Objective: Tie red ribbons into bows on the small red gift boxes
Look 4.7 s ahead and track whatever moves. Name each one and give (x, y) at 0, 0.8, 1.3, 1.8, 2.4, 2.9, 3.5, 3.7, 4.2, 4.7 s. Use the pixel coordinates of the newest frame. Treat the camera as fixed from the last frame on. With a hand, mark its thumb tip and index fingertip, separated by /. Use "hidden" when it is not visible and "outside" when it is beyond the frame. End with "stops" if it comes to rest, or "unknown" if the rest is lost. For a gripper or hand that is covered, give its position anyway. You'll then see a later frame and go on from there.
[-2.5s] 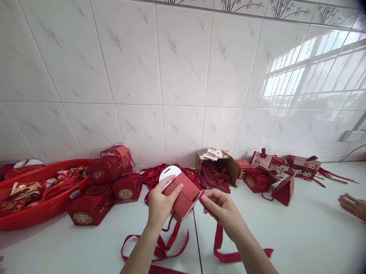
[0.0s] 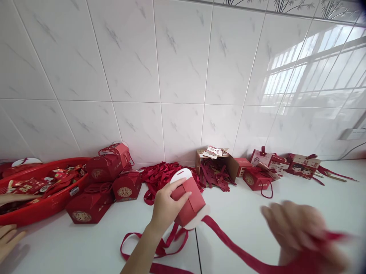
red gift box with white-lined flaps: (188, 200) (207, 229) (207, 229) (207, 228) (206, 228) (204, 228) (206, 223) (200, 227) (199, 229) (198, 226)
red satin ribbon: (246, 257) (228, 249) (226, 249) (225, 233) (222, 227) (224, 233) (227, 212) (214, 214) (209, 216) (204, 211)
left hand: (187, 192)/(185, 179) (207, 213)/(211, 198) (206, 213)/(213, 198) (207, 212)/(211, 197) (207, 212)/(214, 200) (207, 212)/(213, 211) (206, 214)/(206, 194) (195, 241)/(195, 202) (193, 206)/(200, 209) (181, 192)/(191, 189)
right hand: (285, 226)/(259, 223) (209, 196)/(206, 187) (211, 194)/(209, 188) (213, 194)/(210, 186) (210, 194)/(205, 180) (211, 199)/(207, 200) (219, 186)/(216, 188) (226, 185)/(224, 186) (207, 209)/(204, 211) (215, 200)/(211, 201)

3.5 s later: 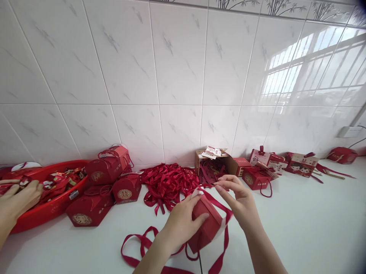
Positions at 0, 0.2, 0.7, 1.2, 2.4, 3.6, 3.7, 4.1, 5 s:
red gift box with white-lined flaps: (205, 223) (200, 227) (198, 229) (197, 226) (197, 226) (194, 244) (192, 242) (196, 241) (195, 245)
red satin ribbon: (225, 212) (213, 214) (208, 216) (203, 210) (188, 208) (193, 228) (192, 226) (196, 226) (195, 207)
left hand: (205, 213)/(205, 194) (195, 240)/(194, 202) (192, 206)/(199, 209) (180, 192)/(190, 190) (152, 180)/(160, 182) (164, 189)/(172, 191) (167, 189)/(173, 193) (173, 190)/(177, 202) (187, 199)/(191, 210)
right hand: (217, 186)/(214, 188) (224, 185)/(222, 185) (205, 209)/(202, 211) (213, 199)/(210, 200) (210, 191)/(215, 202) (224, 192)/(223, 189) (226, 191)/(225, 189) (231, 183)/(229, 188) (206, 203)/(196, 205)

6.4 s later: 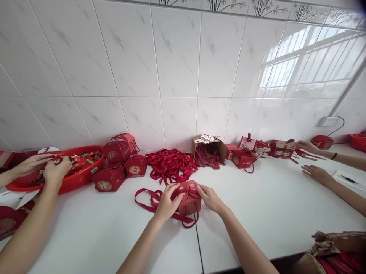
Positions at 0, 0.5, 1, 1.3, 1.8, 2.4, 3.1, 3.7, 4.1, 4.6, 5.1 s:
red gift box with white-lined flaps: (188, 199) (192, 220) (194, 227) (194, 229) (194, 227) (192, 227) (197, 230) stops
red satin ribbon: (189, 191) (191, 209) (194, 217) (193, 216) (193, 218) (193, 217) (195, 215) (195, 218) (196, 223) stops
left hand: (181, 193)/(180, 185) (184, 211)/(188, 200) (186, 215)/(186, 204) (186, 209)/(187, 204) (177, 216)/(176, 218) (180, 211)/(179, 223) (185, 215)/(185, 227) (189, 222)/(194, 232) (191, 224)/(195, 233) (185, 221)/(187, 224) (182, 223)/(183, 213)
right hand: (198, 185)/(191, 188) (194, 219)/(193, 198) (195, 225)/(194, 202) (197, 215)/(195, 206) (210, 213)/(207, 206) (204, 215)/(210, 216) (205, 210)/(208, 222) (200, 226)/(200, 227) (201, 232)/(200, 231) (209, 221)/(212, 224) (214, 227)/(212, 221)

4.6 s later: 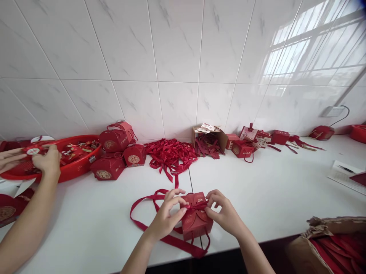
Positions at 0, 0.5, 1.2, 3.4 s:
red satin ribbon: (196, 207) (197, 209) (277, 149) (277, 149)
left hand: (185, 209)/(186, 211) (181, 211)/(182, 201) (178, 225)/(179, 208) (174, 212)/(168, 183)
right hand: (209, 208)/(211, 212) (214, 214)/(211, 209) (235, 189)/(259, 180) unknown

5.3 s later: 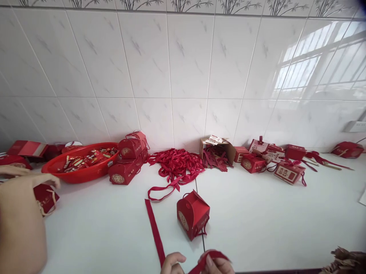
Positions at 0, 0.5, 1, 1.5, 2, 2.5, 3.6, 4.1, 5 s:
red gift box with cord handle: (193, 215) (193, 215) (193, 215) (196, 225) (198, 226) (200, 227) (196, 228) (199, 235) (196, 232)
red satin ribbon: hidden (201, 248) (272, 259) (233, 246) (219, 248) (219, 250) (212, 230) (196, 219) (198, 218)

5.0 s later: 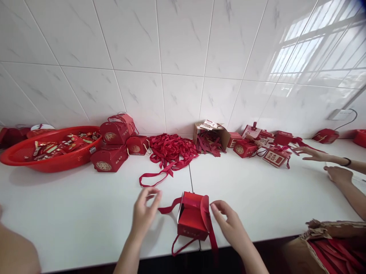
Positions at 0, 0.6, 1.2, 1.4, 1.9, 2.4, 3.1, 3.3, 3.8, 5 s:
red satin ribbon: (192, 204) (193, 208) (193, 207) (193, 207) (191, 206) (193, 206) (192, 209) (192, 208) (197, 198) (189, 209)
left hand: (160, 193)/(158, 193) (178, 204)/(168, 214) (164, 226)/(159, 245) (167, 223)/(173, 221) (165, 209)/(162, 198) (156, 208)/(154, 204) (161, 166)/(163, 163) (175, 160)/(176, 161) (198, 169)/(192, 157) (133, 213)/(134, 206)
right hand: (213, 204)/(211, 210) (209, 203)/(221, 213) (205, 232)/(205, 245) (205, 233)/(201, 234) (223, 218)/(221, 205) (236, 213)/(234, 218) (231, 172)/(228, 170) (221, 161)/(214, 170) (203, 169)/(198, 168) (246, 212)/(244, 213)

